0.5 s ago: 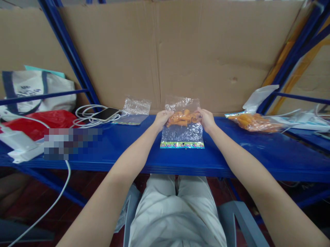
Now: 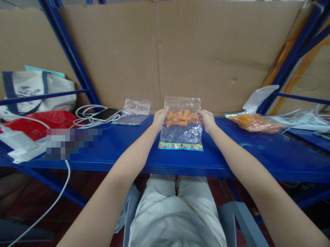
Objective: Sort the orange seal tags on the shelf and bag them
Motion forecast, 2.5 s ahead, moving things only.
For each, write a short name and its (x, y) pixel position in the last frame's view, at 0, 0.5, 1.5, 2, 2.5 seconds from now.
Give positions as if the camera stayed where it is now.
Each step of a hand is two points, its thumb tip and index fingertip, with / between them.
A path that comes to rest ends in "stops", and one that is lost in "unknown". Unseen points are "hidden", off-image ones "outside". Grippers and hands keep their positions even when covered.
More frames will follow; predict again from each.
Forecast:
clear plastic bag with colorful header: (182, 123) (183, 129) (181, 129) (168, 117) (169, 117)
left hand: (167, 108)/(169, 113) (169, 107)/(169, 115) (163, 109)/(165, 111) (147, 105)/(150, 108) (146, 105)/(148, 106)
right hand: (196, 110)/(197, 114) (197, 108)/(199, 113) (195, 111)/(196, 114) (183, 117)/(190, 121) (185, 117)/(190, 119)

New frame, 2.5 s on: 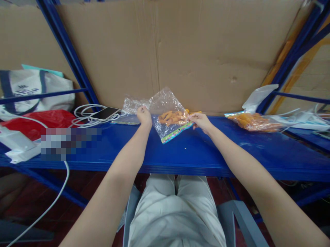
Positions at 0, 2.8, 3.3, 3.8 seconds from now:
clear plastic bag with colorful header: (168, 116) (129, 110) stops
left hand: (145, 104)/(147, 105) (140, 124)/(139, 122) (160, 116)/(161, 112) (177, 127)/(180, 121)
right hand: (184, 117)/(189, 119) (180, 132)/(177, 128) (181, 130)/(177, 127) (223, 113)/(222, 110)

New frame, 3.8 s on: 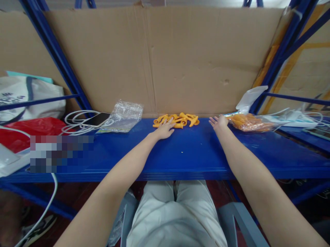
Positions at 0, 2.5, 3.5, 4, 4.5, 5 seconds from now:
clear plastic bag with colorful header: (246, 122) (192, 105) (184, 114) (181, 110) (174, 117) (177, 117)
left hand: (173, 131)/(176, 124) (164, 105)/(174, 110) (172, 114)/(172, 112) (167, 111)/(168, 108) (164, 115)/(167, 115) (165, 114)/(169, 119)
right hand: (218, 115)/(217, 112) (190, 112)/(191, 120) (201, 102)/(193, 106) (194, 103)/(188, 108) (181, 121)/(181, 118) (190, 115)/(190, 109)

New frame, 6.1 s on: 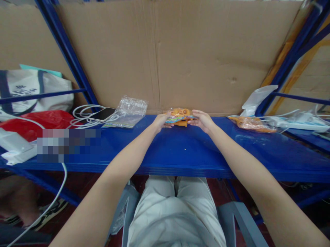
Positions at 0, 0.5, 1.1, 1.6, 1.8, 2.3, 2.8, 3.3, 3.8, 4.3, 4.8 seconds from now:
clear plastic bag with colorful header: (179, 115) (181, 106) (181, 114) (181, 116) (181, 117) (182, 114) (181, 116) (182, 120) (183, 121) (182, 115) (183, 93)
left hand: (172, 111)/(175, 117) (181, 106)/(183, 105) (172, 111)/(177, 117) (171, 114)/(176, 119) (173, 113)/(175, 118) (176, 111)/(177, 114) (168, 106)/(178, 117) (175, 112)/(179, 112) (177, 114)/(179, 114) (172, 105)/(175, 108) (174, 103)/(176, 100)
right hand: (191, 113)/(189, 111) (187, 110)/(183, 101) (191, 112)/(188, 108) (190, 109)/(188, 118) (188, 111)/(186, 123) (190, 109)/(189, 111) (192, 110)/(188, 113) (191, 111)/(187, 113) (188, 114)/(195, 121) (189, 105)/(188, 110) (195, 103)/(191, 97)

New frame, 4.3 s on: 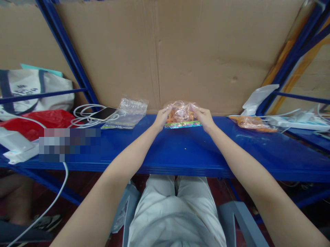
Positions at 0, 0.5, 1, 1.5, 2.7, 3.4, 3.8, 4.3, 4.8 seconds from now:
clear plastic bag with colorful header: (183, 115) (183, 93) (189, 120) (187, 124) (186, 117) (181, 120) (183, 126) (189, 122) (200, 112)
left hand: (173, 105)/(175, 107) (174, 103)/(176, 99) (176, 116)/(179, 119) (175, 126)/(181, 127) (170, 108)/(172, 116) (163, 107)/(165, 112) (167, 110)/(169, 113) (190, 127)/(188, 109) (184, 128)/(201, 122)
right hand: (190, 105)/(188, 110) (195, 103)/(192, 96) (197, 103)/(198, 108) (195, 114)/(194, 113) unknown

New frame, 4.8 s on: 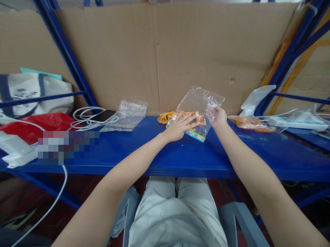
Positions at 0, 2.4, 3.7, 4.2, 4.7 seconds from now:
clear plastic bag with colorful header: (199, 113) (126, 112) (125, 115) stops
clear bag of orange seal tags: (252, 123) (252, 123) (235, 111) (201, 112) (190, 125)
left hand: (184, 129)/(200, 123) (135, 127)/(137, 126) (142, 118)/(144, 115) (177, 108)/(174, 104) (181, 127)/(176, 127)
right hand: (214, 105)/(213, 105) (208, 114)/(207, 111) (239, 108)/(232, 106) (220, 102)/(219, 104) (209, 106)/(203, 109)

